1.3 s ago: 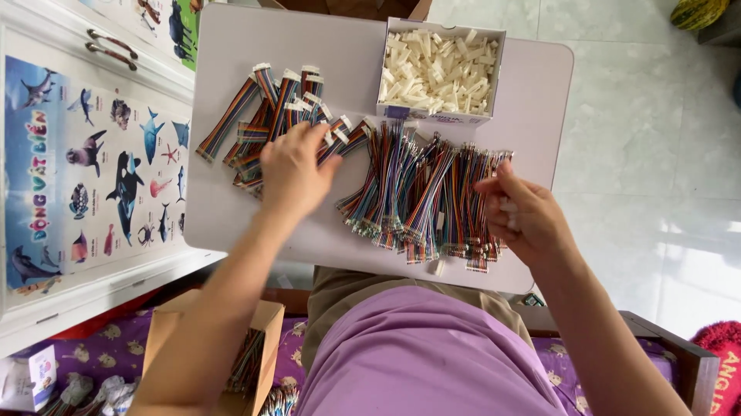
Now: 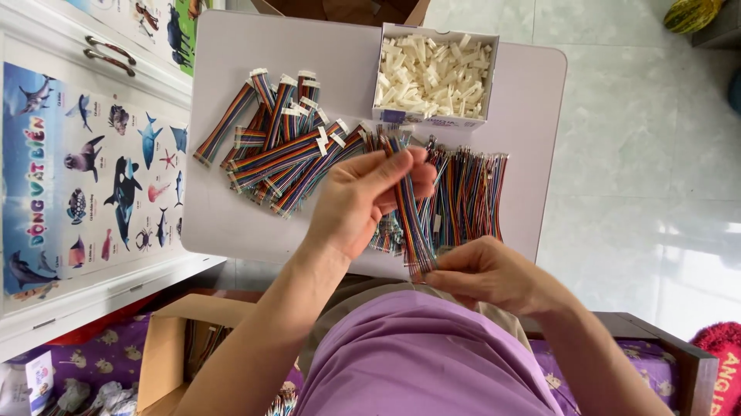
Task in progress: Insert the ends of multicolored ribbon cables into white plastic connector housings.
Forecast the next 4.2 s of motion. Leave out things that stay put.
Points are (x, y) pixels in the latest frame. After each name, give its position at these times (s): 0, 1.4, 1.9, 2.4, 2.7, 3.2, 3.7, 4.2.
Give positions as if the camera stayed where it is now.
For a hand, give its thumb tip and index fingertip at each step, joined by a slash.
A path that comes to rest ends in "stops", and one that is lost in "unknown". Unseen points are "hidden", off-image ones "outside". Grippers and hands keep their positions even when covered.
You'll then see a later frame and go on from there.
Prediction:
multicolored ribbon cable: (408, 208) (410, 251) (393, 256) (391, 257) (393, 263) (385, 265) (374, 267) (371, 268)
white plastic connector housing: hidden hidden (442, 206) (467, 224) (460, 239) (435, 243) (445, 243) (445, 242)
handful of white connector housings: hidden hidden (474, 233) (474, 250) (477, 263) (486, 261) (496, 259) (496, 260)
left hand: (403, 163)/(419, 163) (435, 213)/(448, 222) (423, 224)/(434, 230) (425, 235)/(436, 240) (431, 248)/(438, 256) (434, 262)/(439, 268) (426, 256)/(425, 268) (426, 252)/(425, 263)
right hand: (436, 270)/(427, 276) (450, 182)/(430, 195) (457, 205)/(440, 192) (446, 225)/(434, 219) (451, 246)/(434, 236) (451, 248)/(434, 243) (459, 240)/(441, 237) (457, 238)/(440, 237)

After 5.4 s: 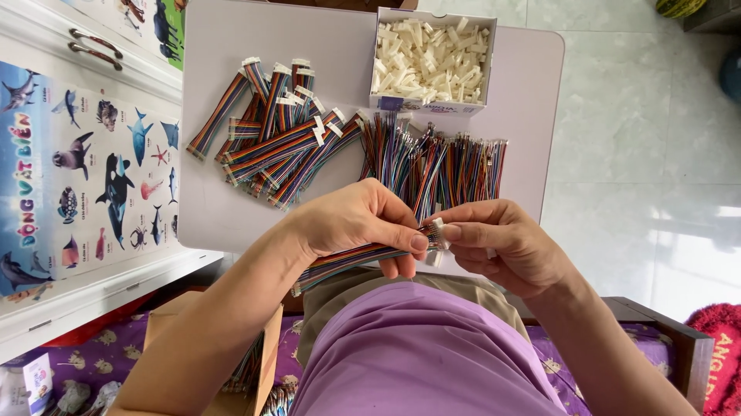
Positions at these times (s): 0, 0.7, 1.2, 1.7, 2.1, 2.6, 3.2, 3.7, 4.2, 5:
multicolored ribbon cable: (361, 254) (365, 252) (369, 252) (370, 255) (373, 255) (371, 249) (376, 246) (375, 231) (275, 125) (275, 125)
white plastic connector housing: (439, 230) (442, 227) (440, 225) (442, 230) (444, 234) (440, 226) (440, 223) (427, 208) (320, 103) (320, 103)
handful of white connector housings: (490, 252) (493, 249) (491, 250) (489, 241) (486, 233) (483, 224) (483, 223) hidden hidden hidden
left hand: (423, 244)/(419, 255) (427, 243)/(423, 253) (424, 243)/(421, 252) (426, 245)/(422, 253) (427, 245)/(423, 255) (429, 242)/(423, 250) (423, 236)/(420, 253) (420, 221)/(410, 230) (414, 223)/(390, 199) (426, 205)/(413, 217)
right hand: (456, 230)/(439, 222) (458, 223)/(441, 221) (454, 226)/(437, 221) (454, 228)/(438, 223) (455, 230)/(440, 228) (447, 226)/(438, 222) (442, 231)/(435, 225) (435, 216)/(428, 213) (496, 181)/(477, 197) (442, 222)/(445, 247)

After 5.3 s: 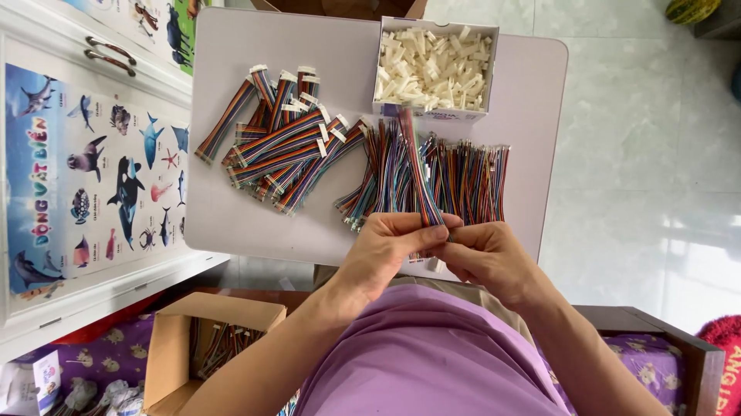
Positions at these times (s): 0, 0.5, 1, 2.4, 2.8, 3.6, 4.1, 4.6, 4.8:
multicolored ribbon cable: (420, 185) (400, 202) (414, 246) (389, 238) (388, 247) (368, 259) (366, 255) (367, 248) (363, 254)
white plastic connector housing: hidden hidden hidden (452, 198) (447, 215) (436, 233) (436, 232) stops
handful of white connector housings: hidden hidden hidden (469, 223) (475, 232) (488, 249) (481, 235) (473, 221) (475, 221)
left hand: (440, 234)/(453, 226) (384, 154)/(403, 155) (439, 212)/(448, 216) (418, 206)/(430, 212) (417, 222)/(429, 232) (416, 242)/(419, 256) (418, 240)/(418, 251) (421, 238)/(416, 243) (419, 243)/(414, 253)
right hand: (438, 247)/(434, 264) (426, 270)/(424, 288) (459, 173)/(433, 190) (460, 193)/(424, 177) (441, 221)/(431, 220) (451, 231)/(438, 221) (449, 231)/(438, 222) (441, 230)/(435, 225) (439, 230)/(432, 224)

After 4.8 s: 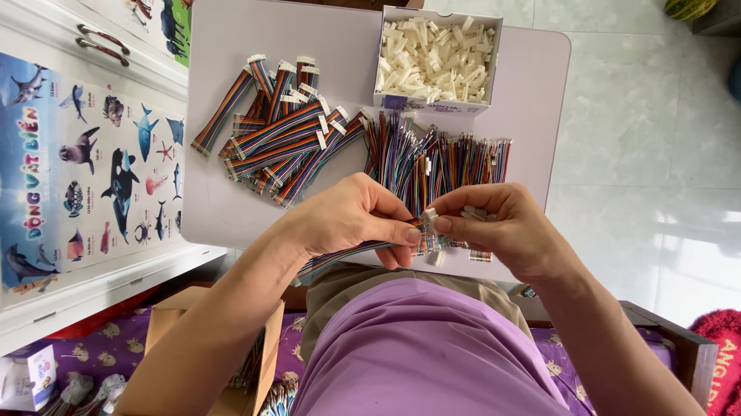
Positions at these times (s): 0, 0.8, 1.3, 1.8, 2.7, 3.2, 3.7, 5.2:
multicolored ribbon cable: (361, 246) (364, 247) (367, 241) (369, 245) (382, 219) (364, 214) (244, 147) (244, 147)
white plastic connector housing: (431, 221) (434, 227) (436, 223) (430, 219) (439, 198) (414, 197) (257, 98) (257, 98)
handful of white connector housings: (475, 214) (469, 216) (478, 215) (475, 222) (481, 207) (499, 217) (513, 225) (448, 279)
left hand: (418, 235)/(413, 246) (423, 238)/(419, 248) (424, 233)/(423, 241) (427, 229)/(423, 239) (427, 216)/(417, 229) (406, 198)/(405, 211) (372, 202)/(351, 190) (424, 219)/(425, 226)
right hand: (439, 223)/(432, 217) (448, 225)/(435, 217) (446, 225)/(438, 217) (436, 221)/(432, 217) (450, 206)/(442, 202) (436, 198)/(425, 195) (507, 182)/(483, 188) (440, 238)/(431, 271)

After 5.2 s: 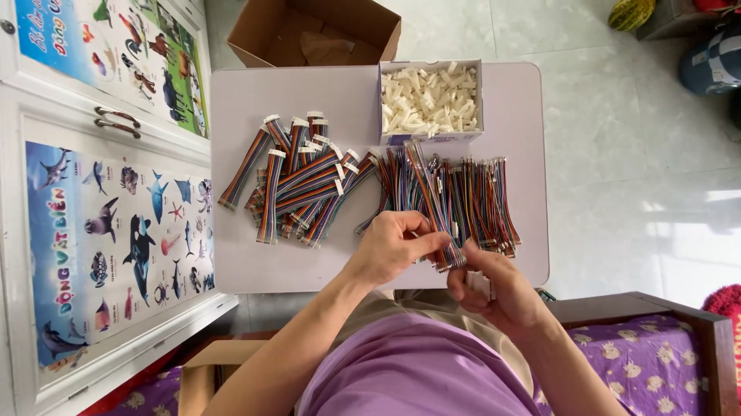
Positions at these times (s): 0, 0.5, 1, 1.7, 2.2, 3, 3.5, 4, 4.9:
multicolored ribbon cable: (433, 208) (435, 193) (443, 256) (436, 277) (435, 276) (425, 256) (416, 270) (398, 274) (395, 271)
white plastic connector housing: hidden hidden hidden hidden hidden hidden (468, 234) (458, 247) (457, 242)
handful of white connector housings: (480, 285) hidden hidden hidden hidden (498, 232) (489, 255) (493, 260) (502, 258)
left hand: (451, 235)/(451, 241) (449, 230)/(458, 226) (465, 216)/(473, 216) (468, 236)/(477, 240) (467, 234)/(477, 237) (451, 219)/(460, 225) (450, 240)/(459, 245) (450, 256)/(444, 270) (453, 253)/(445, 266)
right hand: (466, 250)/(463, 280) (447, 252)/(440, 271) (486, 231)/(468, 244) (482, 196)/(459, 221) (477, 195)/(452, 218) (492, 191)/(453, 186) (469, 234)/(455, 224) (473, 245)/(460, 235) (472, 240)/(456, 232)

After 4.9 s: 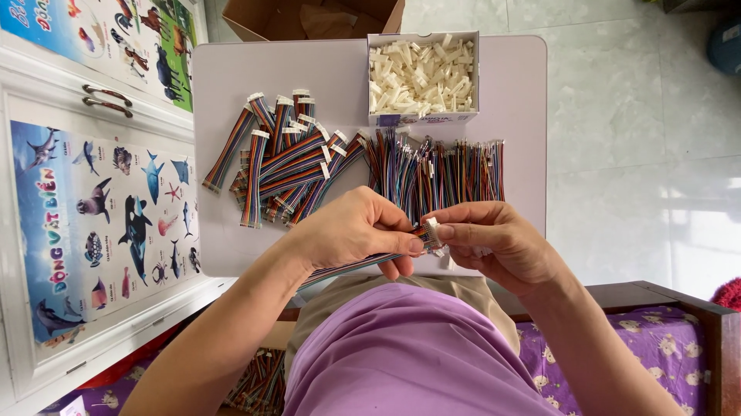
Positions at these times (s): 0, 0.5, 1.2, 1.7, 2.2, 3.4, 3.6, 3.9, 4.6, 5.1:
multicolored ribbon cable: (364, 261) (363, 257) (365, 262) (363, 249) (363, 249) (356, 244) (359, 240) (368, 235) (307, 172) (307, 172)
white plastic connector housing: (433, 232) (436, 234) (432, 235) (421, 226) (421, 227) (422, 223) (416, 214) (422, 213) (328, 128) (328, 128)
handful of white connector housings: (478, 250) (473, 227) (471, 222) (460, 225) (459, 226) hidden hidden hidden hidden (483, 271)
left hand: (421, 244)/(415, 257) (420, 244)/(416, 254) (425, 248)/(420, 256) (419, 236)/(420, 248) (415, 235)/(410, 253) (410, 232)/(395, 236) (412, 223)/(403, 234) (413, 231)/(404, 244) (390, 187)/(382, 164) (445, 221)/(460, 225)
right hand: (448, 230)/(433, 222) (448, 233)/(438, 225) (440, 235)/(431, 228) (426, 229)/(421, 225) (425, 230)/(420, 229) (429, 225)/(423, 224) (423, 221)/(417, 218) (429, 217)/(422, 214) (459, 235)/(482, 235) (467, 239)/(459, 252)

